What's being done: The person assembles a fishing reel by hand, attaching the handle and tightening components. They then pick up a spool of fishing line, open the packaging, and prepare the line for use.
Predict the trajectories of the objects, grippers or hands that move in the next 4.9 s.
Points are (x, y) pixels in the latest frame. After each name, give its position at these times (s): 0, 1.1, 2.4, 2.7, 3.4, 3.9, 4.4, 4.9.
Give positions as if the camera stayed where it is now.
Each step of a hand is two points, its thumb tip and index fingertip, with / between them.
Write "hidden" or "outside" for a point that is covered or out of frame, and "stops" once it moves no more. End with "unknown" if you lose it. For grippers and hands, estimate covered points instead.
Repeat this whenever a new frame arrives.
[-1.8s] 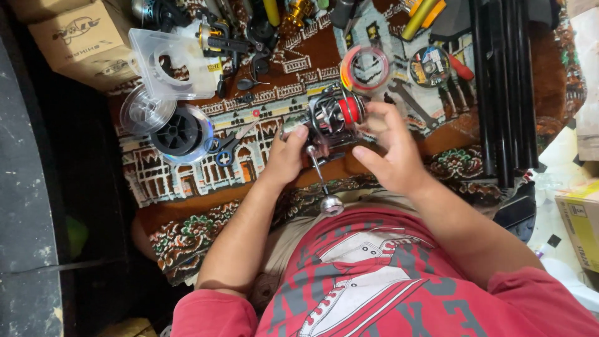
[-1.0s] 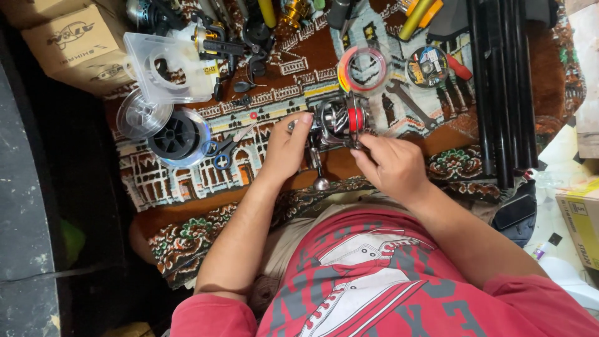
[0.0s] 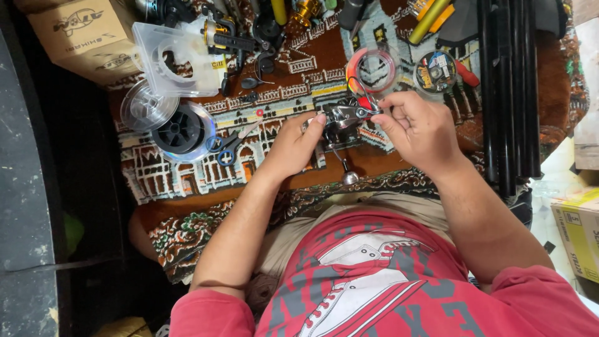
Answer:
silver spinning reel with red line: (343, 116) (336, 109) (335, 102) (335, 110) (336, 103) (335, 101) (336, 106) (338, 106)
clear line spool with orange label: (372, 71) (372, 71) (372, 71) (372, 71) (372, 71) (372, 71) (364, 78) (359, 114)
left hand: (320, 119)/(327, 134) (299, 92)/(325, 115) (328, 127)/(317, 142) (326, 123)/(319, 137) (330, 125)/(316, 142) (328, 125)/(315, 148) (329, 123)/(316, 147) (329, 122)/(319, 144)
right hand: (376, 111)/(381, 104) (362, 125)/(364, 111) (352, 146)/(353, 137) (372, 125)/(376, 119) (375, 111)/(379, 110) (357, 133)/(364, 139) (376, 99)/(368, 89) (378, 84)/(376, 80)

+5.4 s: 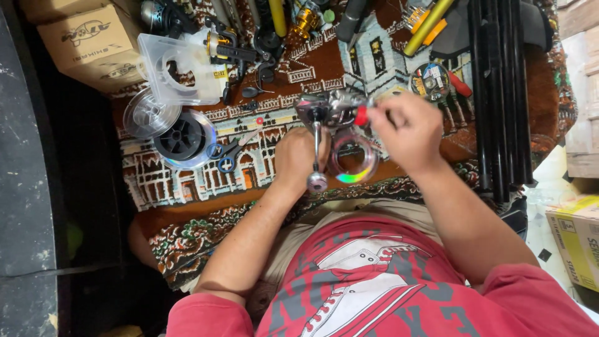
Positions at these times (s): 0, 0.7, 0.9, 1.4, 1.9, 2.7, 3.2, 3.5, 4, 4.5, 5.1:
right hand: (368, 109)/(376, 108) (360, 104)/(358, 106) (350, 134)/(359, 136) (378, 91)/(370, 88) (365, 120)/(365, 110) (364, 115)/(360, 113) (377, 94)/(376, 86) (354, 130)/(360, 134) (376, 89)/(373, 87) (355, 126)/(368, 132) (378, 95)/(370, 91)

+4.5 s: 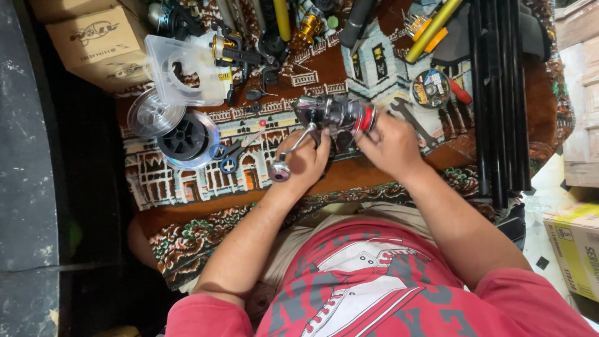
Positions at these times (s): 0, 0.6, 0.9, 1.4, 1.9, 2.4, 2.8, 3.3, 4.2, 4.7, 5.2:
right hand: (357, 128)/(370, 134) (380, 97)/(373, 93) (356, 138)/(364, 139) (376, 96)/(368, 91) (355, 139)/(381, 154) (372, 100)/(365, 99) (351, 140)/(358, 137) (390, 99)/(382, 92) (373, 103)/(373, 98) (351, 141)/(356, 137) (375, 106)/(366, 97)

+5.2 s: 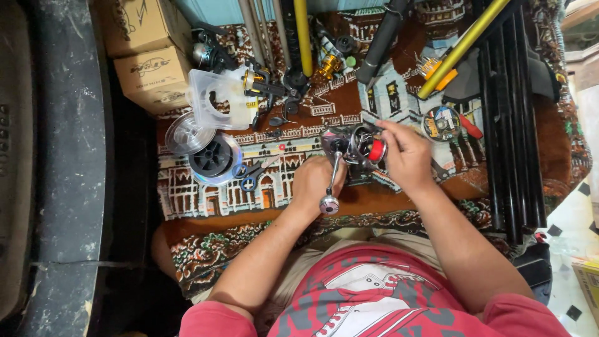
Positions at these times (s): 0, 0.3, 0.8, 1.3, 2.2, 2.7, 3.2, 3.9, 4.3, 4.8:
silver spinning reel with red line: (352, 145) (346, 138) (351, 128) (346, 44) (346, 44) (344, 46) (330, 35) (353, 53) (349, 43) (335, 25)
left hand: (345, 161)/(332, 180) (341, 156)/(331, 175) (346, 147)/(336, 166) (343, 70)/(333, 98) (342, 59)/(330, 80) (338, 63)/(330, 84) (334, 42)/(331, 67) (338, 80)/(326, 88) (339, 65)/(331, 83) (330, 42)/(322, 76)
right hand: (385, 133)/(376, 124) (359, 165)/(371, 170) (378, 101)/(380, 96) (365, 76)/(375, 63) (402, 22)/outside (374, 35)/(375, 6) (353, 36)/(368, 46) (392, 24)/(397, 14) (399, 28)/(385, 8) (355, 55)/(365, 45)

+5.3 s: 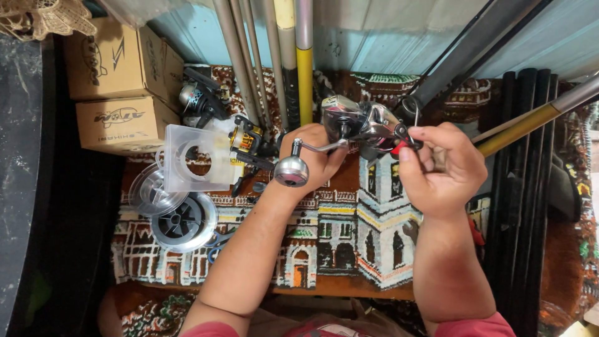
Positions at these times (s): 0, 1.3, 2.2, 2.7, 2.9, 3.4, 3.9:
silver spinning reel with red line: (365, 127) (344, 115) (344, 117) (368, 131) (370, 139) (345, 118) (366, 135)
left hand: (347, 143)/(326, 154) (329, 129)/(320, 156) (330, 136)/(322, 152) (339, 142)/(328, 157) (340, 152)/(332, 165) (331, 138)/(322, 154) (339, 151)/(331, 160)
right hand: (399, 140)/(410, 129) (357, 163)/(354, 137) (363, 159)/(361, 156) (427, 132)/(439, 130) (433, 129)/(433, 118) (368, 164)/(368, 153) (414, 125)/(420, 112)

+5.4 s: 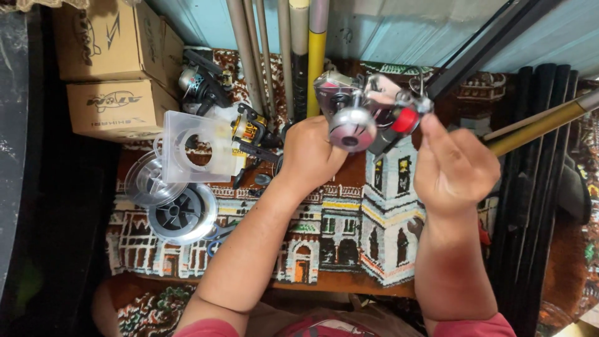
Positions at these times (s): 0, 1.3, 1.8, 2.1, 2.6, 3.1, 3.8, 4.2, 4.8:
silver spinning reel with red line: (371, 110) (358, 106) (368, 116) (367, 117) (372, 109) (356, 102) (359, 110) (384, 120) (363, 106)
left hand: (347, 137)/(344, 136) (349, 121)/(331, 144) (350, 133)/(337, 144) (350, 127)/(333, 149) (350, 131)/(330, 145) (346, 127)/(333, 151) (350, 131)/(335, 150) (362, 138)/(345, 149) (353, 122)/(339, 144)
right hand: (434, 124)/(433, 119) (370, 139)/(384, 138) (430, 116)/(466, 92) (412, 118)/(417, 92) (420, 125)/(447, 121) (382, 139)/(388, 147) (380, 132)/(388, 132) (444, 109)/(459, 98) (409, 129)/(419, 125)

